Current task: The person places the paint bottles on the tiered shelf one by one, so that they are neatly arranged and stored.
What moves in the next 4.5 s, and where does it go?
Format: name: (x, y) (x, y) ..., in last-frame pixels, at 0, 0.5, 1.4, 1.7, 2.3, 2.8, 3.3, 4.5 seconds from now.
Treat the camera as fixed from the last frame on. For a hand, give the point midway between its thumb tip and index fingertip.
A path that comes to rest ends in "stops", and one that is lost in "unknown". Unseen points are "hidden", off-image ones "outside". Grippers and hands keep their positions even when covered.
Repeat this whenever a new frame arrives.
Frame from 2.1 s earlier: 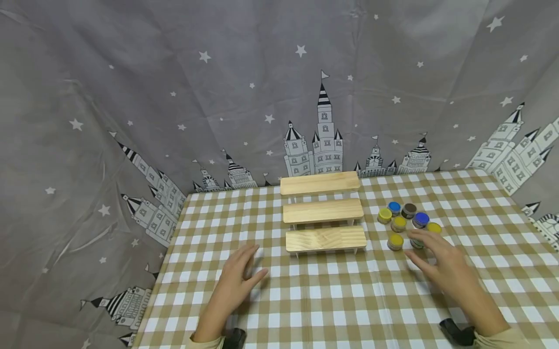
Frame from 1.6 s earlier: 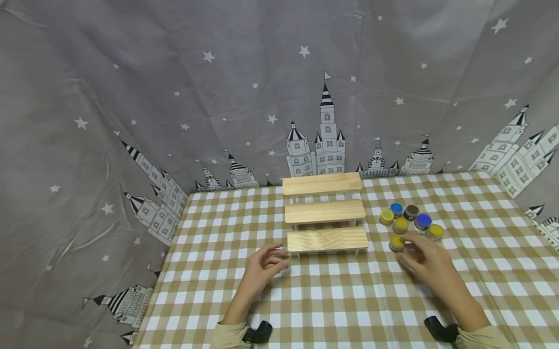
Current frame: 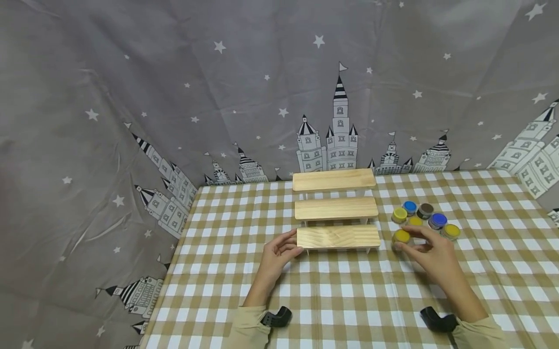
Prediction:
yellow paint jar: (402, 238) (395, 228) (342, 197) (328, 186) (306, 178) stops
right hand: (387, 234) (380, 225) (328, 194) (315, 184) (294, 177) (289, 176) (289, 174) (297, 175)

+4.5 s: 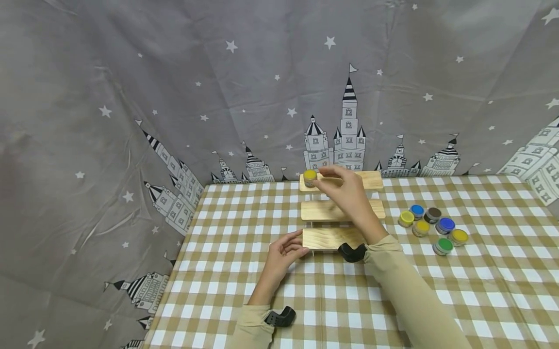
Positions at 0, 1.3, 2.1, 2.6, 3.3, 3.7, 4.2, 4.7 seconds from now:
right hand: (305, 176) (378, 206) (422, 225) (430, 238) (426, 241) (426, 242) (426, 242) (426, 237)

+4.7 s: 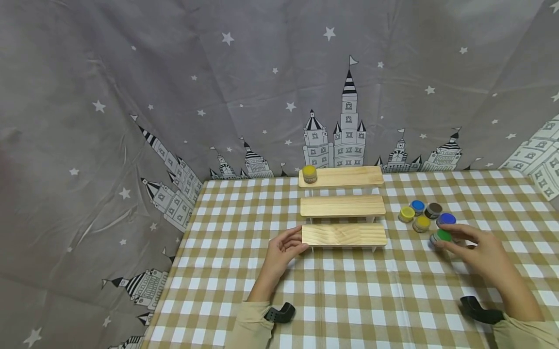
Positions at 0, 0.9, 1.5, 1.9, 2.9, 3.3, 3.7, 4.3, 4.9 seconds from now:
green paint jar: (441, 238) (438, 231) (428, 217) (415, 202) (368, 179) (355, 175) (345, 174) (340, 173) (340, 172)
right hand: (427, 233) (427, 227) (417, 213) (403, 199) (355, 176) (341, 172) (331, 170) (327, 170) (332, 170)

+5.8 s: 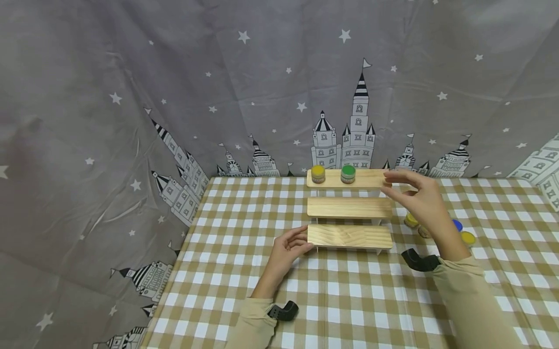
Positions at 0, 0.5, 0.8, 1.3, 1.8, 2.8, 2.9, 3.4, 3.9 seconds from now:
right hand: (371, 180) (395, 194) (406, 205) (415, 220) (413, 227) stops

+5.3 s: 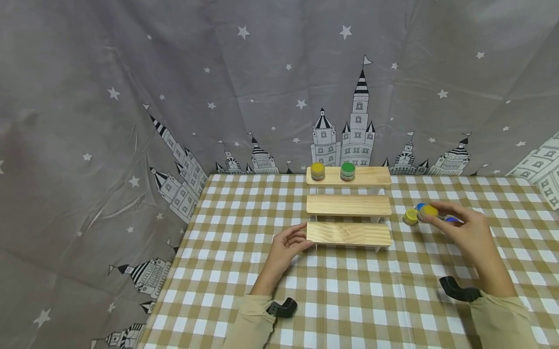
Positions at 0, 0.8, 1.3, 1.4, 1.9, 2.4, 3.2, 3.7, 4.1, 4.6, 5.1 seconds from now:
yellow paint jar: (428, 213) (404, 182) (386, 173) (383, 173) (378, 172) stops
right hand: (417, 209) (394, 179) (374, 169) (372, 168) (366, 167) (367, 167) (388, 184) (399, 208) (399, 212) (395, 216) (396, 216)

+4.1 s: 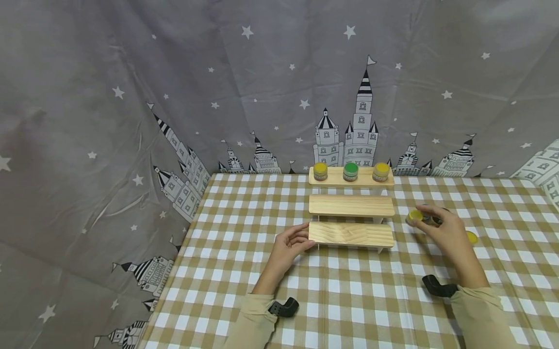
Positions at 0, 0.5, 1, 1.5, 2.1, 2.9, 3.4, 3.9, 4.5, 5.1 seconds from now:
light yellow paint jar: (414, 217) (412, 221) (411, 220) (412, 220) (414, 215) (409, 205) (373, 203) (340, 201) (325, 199) (322, 199)
right hand: (401, 213) (398, 217) (399, 217) (400, 215) (403, 211) (398, 202) (362, 198) (330, 199) (314, 198) (309, 199)

